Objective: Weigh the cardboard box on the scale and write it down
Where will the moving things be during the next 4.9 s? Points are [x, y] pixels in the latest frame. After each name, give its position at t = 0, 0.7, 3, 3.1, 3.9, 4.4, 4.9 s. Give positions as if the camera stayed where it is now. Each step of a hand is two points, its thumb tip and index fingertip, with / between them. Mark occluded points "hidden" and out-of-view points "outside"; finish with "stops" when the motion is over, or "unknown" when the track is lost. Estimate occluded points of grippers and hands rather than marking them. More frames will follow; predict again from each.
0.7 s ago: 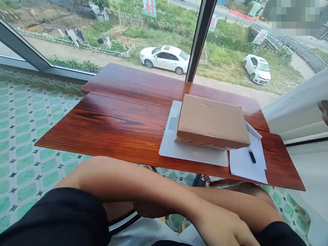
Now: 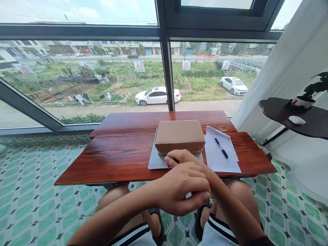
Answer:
brown cardboard box: [180, 137] [180, 137] [170, 132] [167, 132] [131, 133] [115, 136] [116, 139]
left hand: [208, 196]/[203, 205] [148, 136]/[146, 126] [145, 136]/[147, 127] [141, 137]/[144, 126] [102, 139]/[105, 128] [85, 143]/[88, 132] [87, 145]/[90, 134]
right hand: [169, 157]/[177, 165] [204, 132]/[209, 124] [195, 133]/[197, 122] [192, 133]/[194, 122] [156, 134]/[164, 122] [140, 135]/[150, 124] [139, 139]/[146, 128]

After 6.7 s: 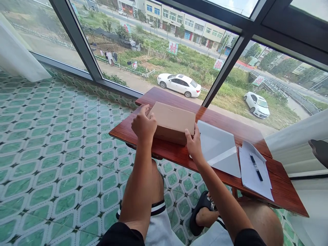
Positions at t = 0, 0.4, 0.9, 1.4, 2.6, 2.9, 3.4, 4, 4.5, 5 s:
black pen: [256, 168] [256, 168] [256, 168] [256, 168] [257, 166] [284, 164] [295, 175] [274, 162] stops
left hand: [152, 115]/[150, 105] [172, 116]/[179, 109] [219, 152]/[224, 152] [226, 174]/[227, 176] [255, 199]/[261, 198] [253, 199]/[261, 197] [255, 199]/[263, 198] [256, 199]/[265, 199] [254, 197]/[262, 198] [255, 197]/[262, 198]
right hand: [187, 130]/[195, 123] [205, 132]/[203, 124] [222, 148]/[217, 148] [231, 156]/[225, 157] [254, 161]/[251, 155] [273, 158]/[269, 154] [278, 155]/[276, 162] [255, 154]/[259, 162] stops

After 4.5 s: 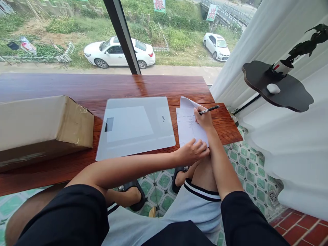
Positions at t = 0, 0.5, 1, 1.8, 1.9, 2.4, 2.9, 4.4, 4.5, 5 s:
black pen: [208, 110] [209, 109] [209, 109] [200, 118] [197, 121] [192, 123] stops
left hand: [199, 153]/[206, 149] [199, 153]/[206, 149] [199, 153]/[206, 149] [199, 153]/[205, 149] [199, 153]/[205, 148] [197, 154]/[203, 149] [194, 160]/[198, 157] [137, 169]/[134, 171] [139, 169]/[135, 170] [138, 166]/[133, 167]
right hand: [194, 109]/[198, 115] [194, 109]/[198, 115] [195, 109]/[198, 116] [193, 110]/[194, 109] [194, 112]/[192, 110] [193, 112]/[188, 112] [187, 107]/[187, 114] [142, 161]/[145, 166] stops

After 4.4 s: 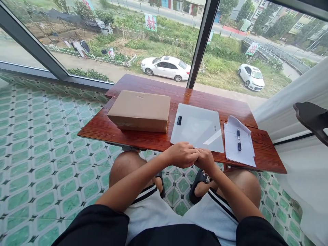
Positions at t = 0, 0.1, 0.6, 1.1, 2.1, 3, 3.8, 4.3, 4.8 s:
brown cardboard box: [140, 111] [140, 111] [140, 111] [140, 111] [140, 111] [147, 111] [144, 111] [147, 107] [165, 106]
left hand: [196, 158]/[192, 159] [196, 159]/[191, 159] [195, 157]/[190, 156] [187, 134]/[182, 139] [115, 107]/[116, 96] [121, 110]/[118, 104] [117, 111]/[115, 103] [119, 107]/[116, 99] [134, 106]/[133, 97]
right hand: [195, 154]/[196, 159] [195, 154]/[196, 159] [193, 155]/[193, 158] [193, 151]/[197, 157] [181, 117]/[179, 109] [168, 116]/[167, 109] [167, 116]/[165, 108] [172, 114]/[171, 106] [190, 116]/[186, 107]

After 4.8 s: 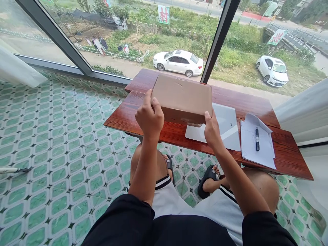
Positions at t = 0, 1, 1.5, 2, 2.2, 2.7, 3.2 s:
brown cardboard box: [182, 100] [227, 110] [232, 114] [231, 115] stops
left hand: [154, 99]/[152, 90] [197, 110]/[196, 100] [204, 111]/[203, 103] [204, 112]/[202, 105] [204, 112]/[203, 105] [199, 107]/[201, 101] [204, 145]/[202, 149]
right hand: [208, 111]/[204, 102] [249, 124]/[244, 113] [254, 127]/[247, 117] [254, 126]/[247, 118] [254, 125]/[247, 118] [260, 125]/[247, 119] [254, 148]/[246, 147]

